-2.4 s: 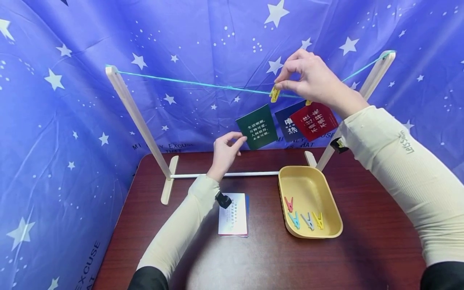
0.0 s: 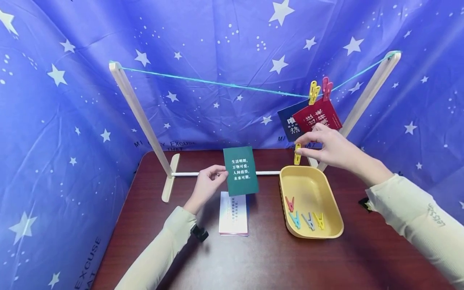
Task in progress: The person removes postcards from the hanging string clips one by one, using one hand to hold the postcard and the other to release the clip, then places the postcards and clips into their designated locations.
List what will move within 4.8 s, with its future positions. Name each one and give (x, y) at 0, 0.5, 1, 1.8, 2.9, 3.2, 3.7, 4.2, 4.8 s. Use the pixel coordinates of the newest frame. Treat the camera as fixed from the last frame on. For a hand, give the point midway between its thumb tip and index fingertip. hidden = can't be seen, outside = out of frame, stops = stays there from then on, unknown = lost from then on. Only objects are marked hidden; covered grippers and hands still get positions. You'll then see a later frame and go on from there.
green postcard: (241, 171) (239, 179) (236, 186) (235, 201) (235, 210) stops
yellow clothespin: (297, 154) (298, 167) (300, 176) (300, 187) (300, 198) (300, 199) (301, 202) stops
left hand: (234, 172) (231, 179) (228, 186) (228, 198) (228, 210) stops
right hand: (304, 151) (302, 165) (305, 173) (305, 182) (306, 193) (305, 194) stops

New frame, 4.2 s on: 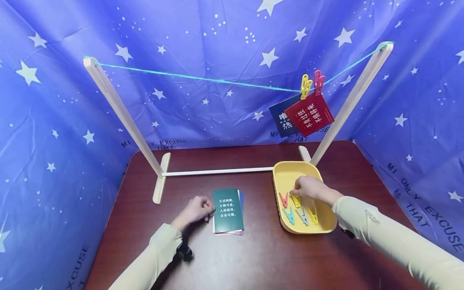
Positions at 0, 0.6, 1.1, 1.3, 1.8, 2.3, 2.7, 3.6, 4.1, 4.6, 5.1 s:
left hand: (218, 211) (220, 210) (219, 208) (221, 208) (221, 209) (219, 208) (222, 198) (243, 168) (258, 153) (271, 132) (282, 119)
right hand: (299, 195) (300, 194) (301, 194) (301, 196) (300, 193) (302, 191) (301, 186) (306, 143) (314, 97) (316, 73) (313, 81)

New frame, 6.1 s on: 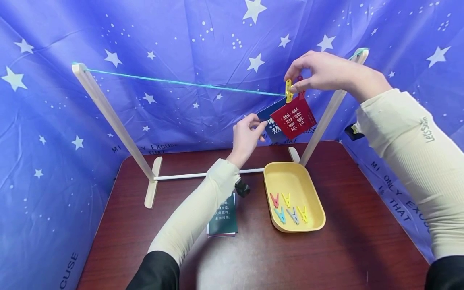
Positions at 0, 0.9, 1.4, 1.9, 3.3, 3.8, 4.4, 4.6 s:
blue postcard: (272, 122) (268, 122) (264, 123) (258, 128) (241, 156) (239, 169) (228, 189) (226, 194)
yellow clothespin: (289, 90) (286, 91) (286, 87) (285, 85) (293, 138) (294, 156) (296, 175) (296, 180)
left hand: (271, 123) (265, 124) (259, 127) (251, 132) (234, 156) (233, 164) (221, 180) (219, 185)
right hand: (295, 85) (297, 85) (299, 82) (299, 80) (302, 134) (302, 153) (300, 173) (300, 176)

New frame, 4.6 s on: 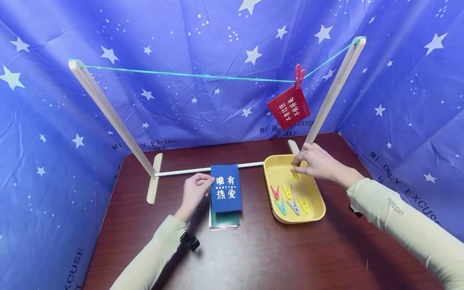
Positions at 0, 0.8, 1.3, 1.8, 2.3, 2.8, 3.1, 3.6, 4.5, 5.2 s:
blue postcard: (226, 188) (224, 201) (225, 203) (224, 204) stops
yellow clothespin: (296, 172) (294, 185) (295, 187) (295, 189) stops
left hand: (219, 179) (217, 193) (218, 195) (216, 197) (217, 198) (216, 200) (216, 200) (215, 200) (232, 172) (257, 141)
right hand: (299, 169) (298, 180) (300, 183) (300, 184) (301, 185) (301, 186) (300, 186) (301, 185) (303, 166) (308, 129)

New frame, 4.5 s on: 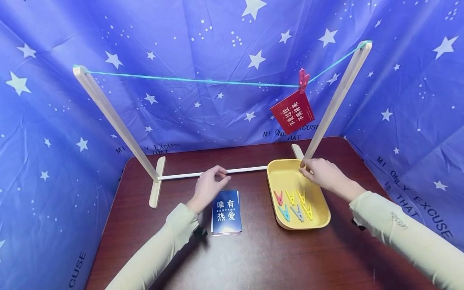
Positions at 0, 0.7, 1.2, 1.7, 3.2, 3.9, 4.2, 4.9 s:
red postcard: (292, 112) (292, 112) (292, 112) (292, 112) (295, 117) (292, 118) (289, 119) (281, 123)
red clothespin: (303, 81) (303, 81) (303, 81) (303, 81) (305, 85) (304, 83) (303, 78) (300, 68)
left hand: (234, 176) (260, 145) (270, 125) (280, 114) (282, 113) (279, 114) (277, 116) (269, 120)
right hand: (307, 170) (312, 134) (320, 94) (312, 69) (312, 79) (313, 72) (314, 67) (312, 60)

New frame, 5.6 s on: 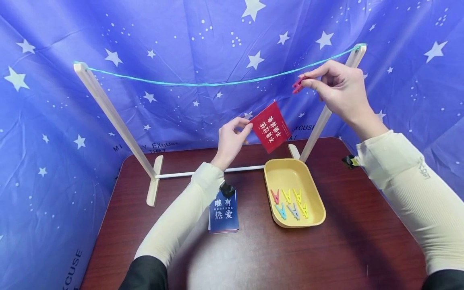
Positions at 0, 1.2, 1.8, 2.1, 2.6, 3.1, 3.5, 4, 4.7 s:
red postcard: (270, 127) (245, 151) (232, 167) (229, 176) (225, 185) (224, 194) (224, 200) (224, 204) (224, 207)
red clothespin: (298, 86) (299, 121) (294, 134) (289, 142) (283, 154) (279, 163) (276, 170) (278, 175) (278, 178)
left hand: (258, 124) (232, 134) (221, 147) (219, 155) (216, 165) (215, 174) (216, 181) (216, 186) (217, 189)
right hand: (312, 79) (310, 116) (302, 128) (296, 136) (289, 149) (284, 157) (280, 164) (283, 170) (282, 174)

